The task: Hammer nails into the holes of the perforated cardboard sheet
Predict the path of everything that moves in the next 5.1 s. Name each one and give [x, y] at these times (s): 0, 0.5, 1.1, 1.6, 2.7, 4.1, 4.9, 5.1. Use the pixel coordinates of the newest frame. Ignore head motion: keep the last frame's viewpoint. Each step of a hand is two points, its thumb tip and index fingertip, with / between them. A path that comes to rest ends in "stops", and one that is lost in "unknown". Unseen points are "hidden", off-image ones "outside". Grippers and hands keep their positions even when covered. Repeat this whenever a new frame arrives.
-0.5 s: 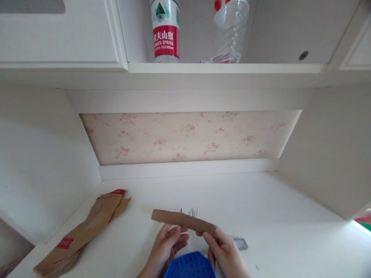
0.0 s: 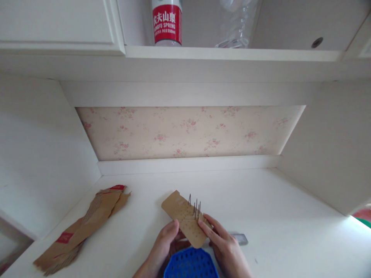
perforated brown cardboard sheet: [185, 219] [181, 208] [191, 215] [191, 217] [183, 211] [188, 215] [182, 210] [158, 197]
thin steel nail: hidden hidden hidden [201, 230] [197, 229] [183, 247] stops
left hand: [180, 219]/[188, 219] [178, 210]/[178, 205] [185, 217]/[191, 218] [191, 227]/[192, 217] [183, 218]/[183, 212] [188, 222]/[189, 216] [177, 216]/[176, 210] [162, 209]/[158, 205]
right hand: [214, 240]/[197, 223] [208, 227]/[201, 218] [205, 230]/[201, 227] [203, 234]/[197, 235] [203, 235]/[199, 238] [203, 230]/[196, 228] [201, 232]/[197, 239] [201, 234]/[200, 246]

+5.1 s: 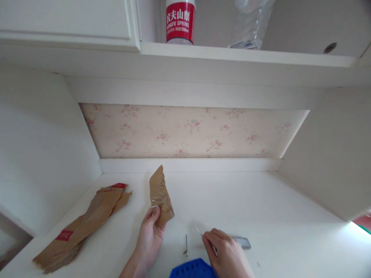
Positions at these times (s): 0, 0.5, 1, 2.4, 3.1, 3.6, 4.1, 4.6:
perforated brown cardboard sheet: [161, 197] [170, 200] [171, 201] [183, 212] [179, 207] [172, 201] [179, 210] [183, 216]
left hand: [164, 209]/[161, 205] [171, 209]/[170, 204] [172, 210]/[172, 205] [180, 218]/[182, 210] [176, 214]/[176, 207] [170, 210]/[169, 204] [178, 215]/[179, 209] [180, 221]/[182, 213]
right hand: [204, 235]/[202, 247] [188, 244]/[191, 250] [189, 224]/[187, 231] [195, 219]/[190, 217] [191, 215]/[188, 226] [200, 215]/[199, 221] [197, 217]/[196, 224] [191, 203]/[188, 210]

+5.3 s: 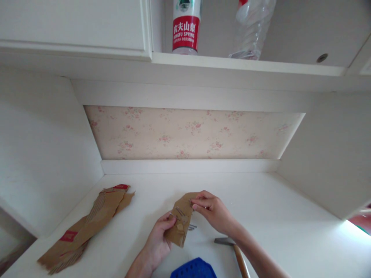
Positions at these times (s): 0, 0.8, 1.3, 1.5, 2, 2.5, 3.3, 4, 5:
perforated brown cardboard sheet: [182, 219] [180, 209] [177, 205] [182, 207] [185, 210] [185, 212] [185, 212] [174, 202] [180, 206]
thin steel nail: [192, 203] [189, 203] [189, 213] [193, 215] hidden hidden hidden hidden hidden
left hand: [180, 219]/[183, 212] [178, 217]/[179, 208] [175, 215]/[176, 207] [179, 218]/[178, 207] [184, 218]/[185, 209] [183, 219]/[184, 211] [181, 219]/[182, 211] [173, 213]/[171, 209] [178, 215]/[179, 210]
right hand: [193, 207]/[190, 212] [190, 203]/[189, 210] [193, 213]/[195, 220] [193, 216]/[196, 223] [189, 218]/[183, 214] [186, 214]/[185, 223] [188, 217]/[181, 212] [191, 215]/[191, 227] [185, 213]/[178, 216]

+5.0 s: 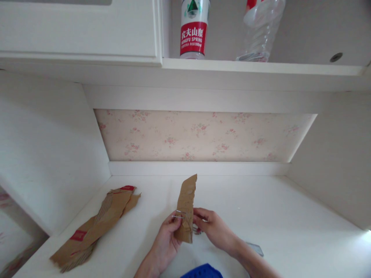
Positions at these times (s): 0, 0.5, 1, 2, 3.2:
thin steel nail: [177, 217] [181, 218] [178, 216] [179, 214] [191, 221]
right hand: [192, 216]/[186, 219] [193, 216]/[190, 225] [193, 218]/[190, 224] [209, 215]/[208, 223] [193, 219]/[190, 230]

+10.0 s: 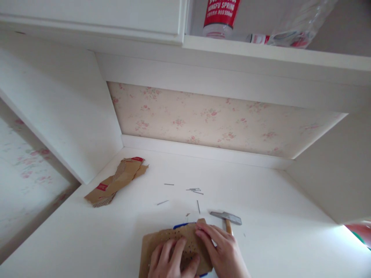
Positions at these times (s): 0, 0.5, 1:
perforated brown cardboard sheet: [176, 251] [177, 250] [186, 254]
right hand: [200, 235]/[194, 228] [199, 236]/[197, 223] [200, 234]/[201, 219]

